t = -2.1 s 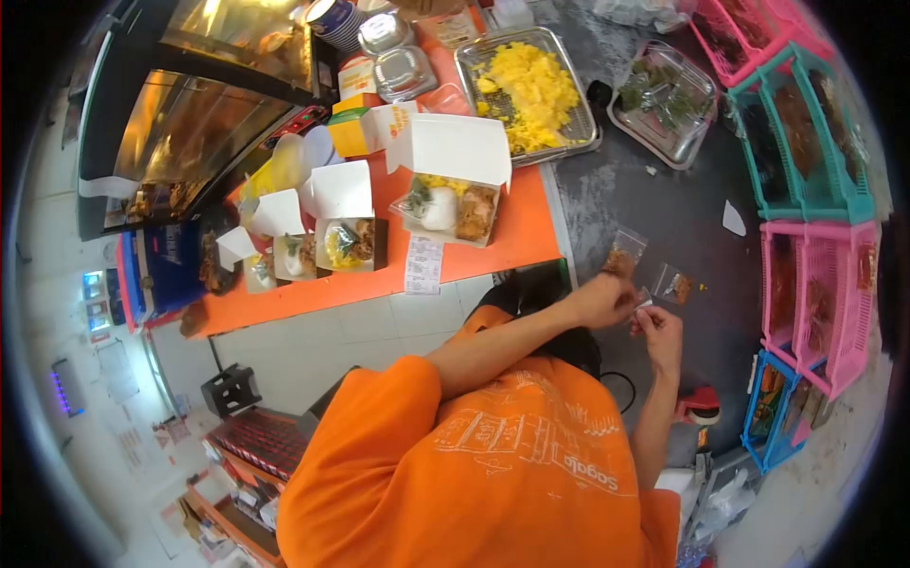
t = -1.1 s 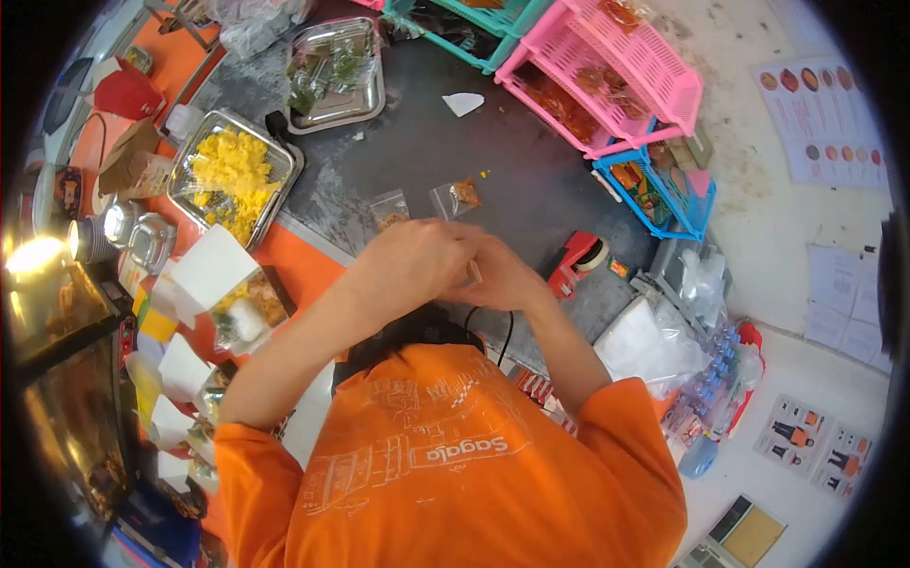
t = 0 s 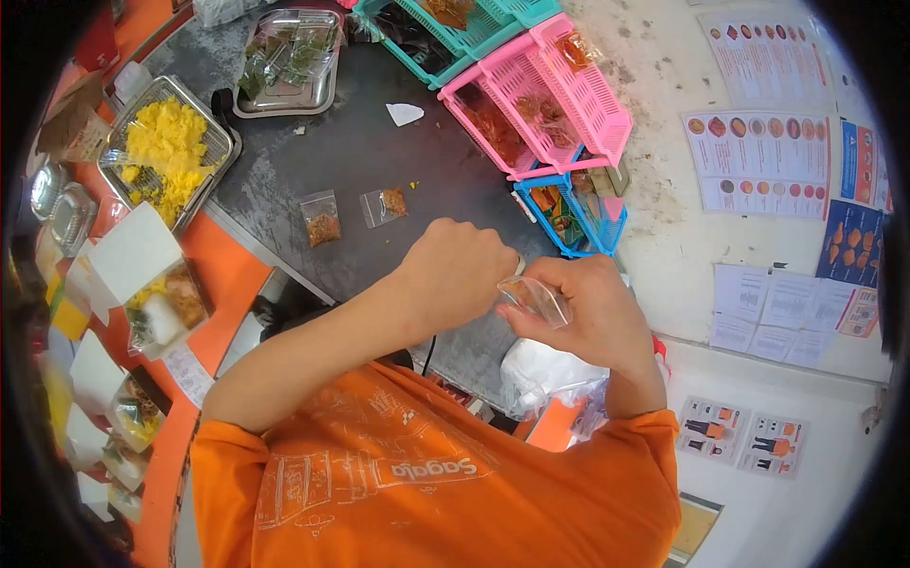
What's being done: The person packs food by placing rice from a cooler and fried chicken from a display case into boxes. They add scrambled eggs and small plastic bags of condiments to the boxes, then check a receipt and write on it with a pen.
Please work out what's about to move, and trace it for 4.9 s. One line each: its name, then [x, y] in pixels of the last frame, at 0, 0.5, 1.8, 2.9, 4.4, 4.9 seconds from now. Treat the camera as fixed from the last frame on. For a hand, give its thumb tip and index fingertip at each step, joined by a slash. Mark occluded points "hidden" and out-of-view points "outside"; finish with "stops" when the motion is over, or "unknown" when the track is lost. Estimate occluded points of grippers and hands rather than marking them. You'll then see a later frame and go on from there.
small clear zip bag of brown condiment: [535, 301] [560, 310] [510, 295] [250, 344] [145, 325] hidden
left hand: [495, 281]/[485, 269] [506, 291]/[496, 281] [499, 310]/[494, 303] [268, 342]/[267, 341] [182, 364]/[160, 343] [274, 458]/[273, 457]
right hand: [507, 311]/[528, 296] [528, 334]/[538, 307] [509, 298]/[509, 289] [272, 336]/[268, 332] [323, 220]/[332, 204] [352, 212]/[340, 212]

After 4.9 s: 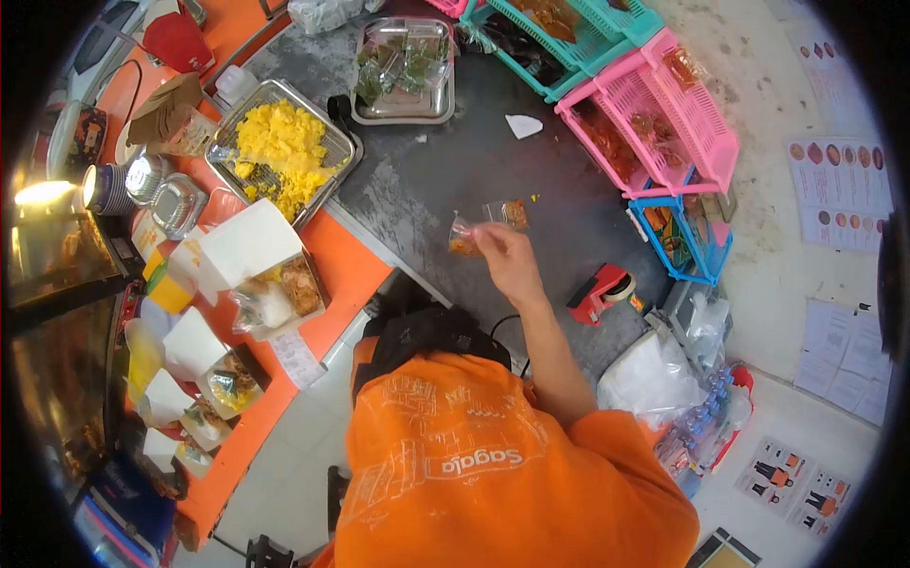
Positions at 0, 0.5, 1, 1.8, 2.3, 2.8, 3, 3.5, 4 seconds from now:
small clear zip bag of brown condiment: [464, 236] [454, 280] [464, 269] [485, 232] [535, 184] [585, 137] [560, 168] [564, 174] hidden
small clear zip bag of brown condiment: [506, 214] [506, 214] [506, 214] [511, 211] [594, 174] [666, 143] [646, 171] [630, 198] [564, 256]
left hand: [363, 442]/[362, 441] [347, 400]/[341, 395] [475, 288]/[470, 273] [490, 221]/[490, 224] [642, 97]/[646, 105] [595, 109]/[596, 114] [569, 132]/[570, 140] [591, 153]/[588, 154] [583, 237]/[580, 224]
right hand: [482, 226]/[469, 224] [467, 276]/[471, 276] [468, 274]/[472, 278] [518, 215]/[523, 210] [657, 124]/[663, 124] [666, 136]/[674, 131] [665, 158]/[649, 151] [634, 199]/[635, 179] [560, 249]/[565, 251]

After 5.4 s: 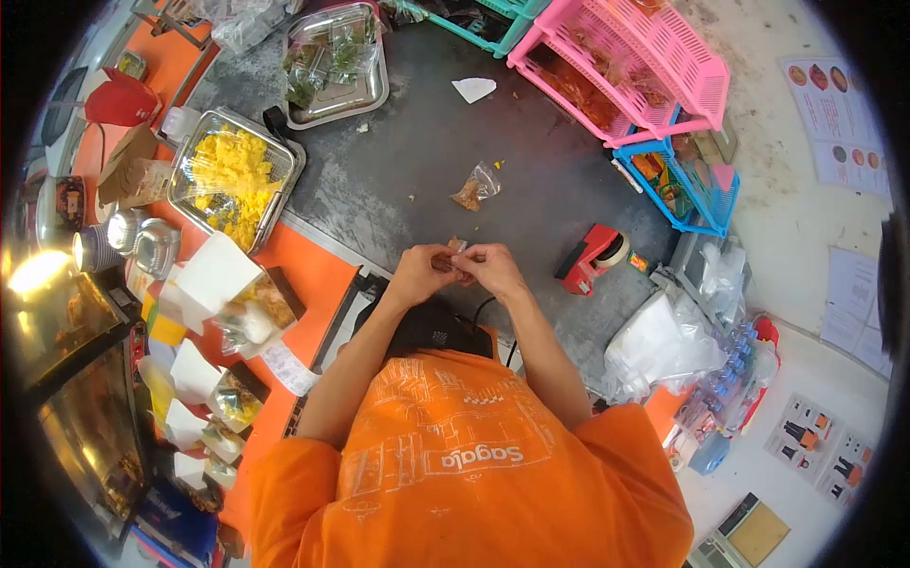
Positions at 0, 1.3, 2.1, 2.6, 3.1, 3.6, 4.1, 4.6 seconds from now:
small clear zip bag of brown condiment: [455, 256] [510, 322] [528, 339] [541, 346] [690, 383] [660, 333] [401, 398] [225, 470]
left hand: [457, 265]/[455, 252] [431, 240]/[421, 224] [500, 281]/[493, 274] [514, 282]/[506, 274] [515, 364]/[514, 350] outside [381, 441]/[342, 374] [226, 473]/[216, 460]
right hand: [455, 254]/[456, 258] [468, 331]/[485, 309] [493, 328]/[544, 326] [509, 336]/[554, 331] [597, 394]/[627, 355] [629, 339]/[640, 284] [372, 395]/[382, 369] [226, 470]/[228, 464]

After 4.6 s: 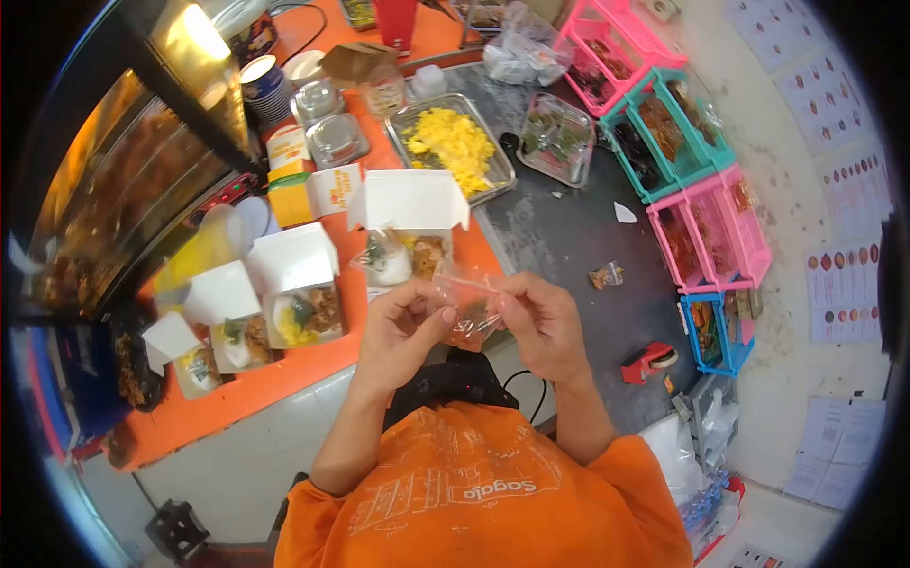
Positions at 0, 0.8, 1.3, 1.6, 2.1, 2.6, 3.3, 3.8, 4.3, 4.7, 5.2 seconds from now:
small clear zip bag of brown condiment: [606, 275] [606, 275] [607, 274] [597, 278] [591, 287] [590, 290] [594, 291] [604, 288] [613, 303] [573, 325] [541, 327]
small clear zip bag of brown condiment: [469, 305] [379, 342] [287, 318] hidden hidden hidden hidden hidden hidden hidden hidden
left hand: [456, 312]/[458, 292] [351, 332]/[349, 330] [308, 343]/[303, 340] [369, 442]/[365, 429] [587, 296]/[583, 285] [607, 285]/[605, 286] [609, 289]/[604, 290] [618, 288]/[614, 288] [622, 306]/[617, 300] [570, 328]/[567, 322] [525, 318]/[510, 319]
right hand: [500, 297]/[492, 298] [403, 332]/[403, 336] [604, 275]/[608, 283] [620, 267]/[620, 275] [610, 286]/[606, 289] [609, 288]/[603, 292] [616, 282]/[609, 288] [620, 289]/[616, 295] [622, 303]/[617, 308] [578, 324]/[573, 331] [545, 328]/[552, 336]

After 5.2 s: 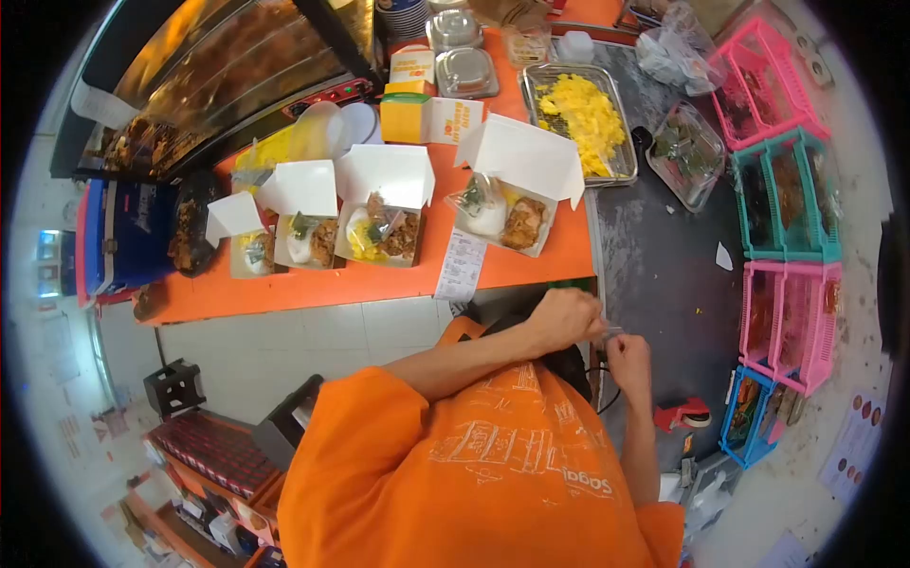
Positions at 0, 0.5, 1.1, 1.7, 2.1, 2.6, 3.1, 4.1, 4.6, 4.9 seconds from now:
small clear zip bag of brown condiment: [609, 334] [620, 360] [634, 369] [662, 358] [684, 349] [692, 347] [705, 346] [721, 362] [720, 373] [719, 376]
left hand: [600, 320]/[585, 314] [604, 362]/[604, 338] [616, 356]/[615, 349] [656, 379]/[667, 367] [658, 320]/[658, 313] [663, 314]/[668, 306] [671, 311]/[678, 304] [682, 327]/[688, 319] [688, 335]/[693, 329] [686, 341]/[695, 336]
right hand: [612, 337]/[615, 348] [623, 358]/[614, 379] [630, 358]/[615, 380] [618, 369]/[630, 354] [673, 344]/[683, 344] [678, 341]/[699, 341] [693, 338]/[712, 340] [702, 353]/[721, 358] [702, 361]/[722, 367] [713, 366]/[727, 368]

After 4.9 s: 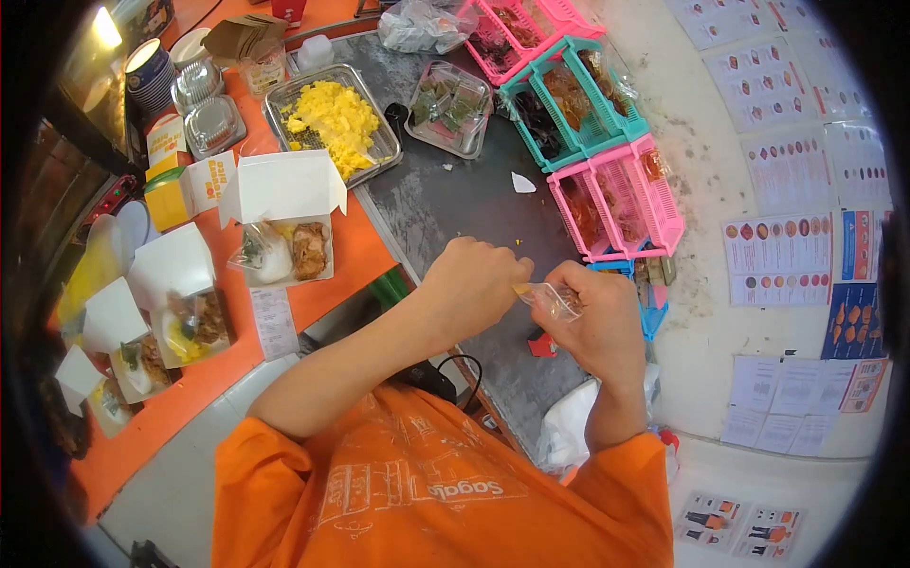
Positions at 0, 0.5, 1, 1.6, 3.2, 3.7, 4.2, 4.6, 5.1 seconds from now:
small clear zip bag of brown condiment: [549, 301] [556, 310] [562, 319] [570, 322] [628, 322] [593, 255] [394, 352] [172, 458] hidden
left hand: [500, 285]/[507, 275] [507, 290]/[512, 281] [516, 298]/[521, 287] [530, 300]/[523, 291] [580, 285]/[574, 267] [592, 266]/[590, 258] [404, 357]/[403, 339] [160, 457]/[162, 449] [275, 481]/[273, 483]
right hand: [537, 296]/[553, 290] [530, 305]/[560, 303] [547, 313]/[562, 309] [551, 314]/[555, 298] [640, 316]/[635, 309] [611, 258]/[601, 256] [416, 350]/[414, 348] [169, 454]/[169, 451] [166, 395]/[156, 378]

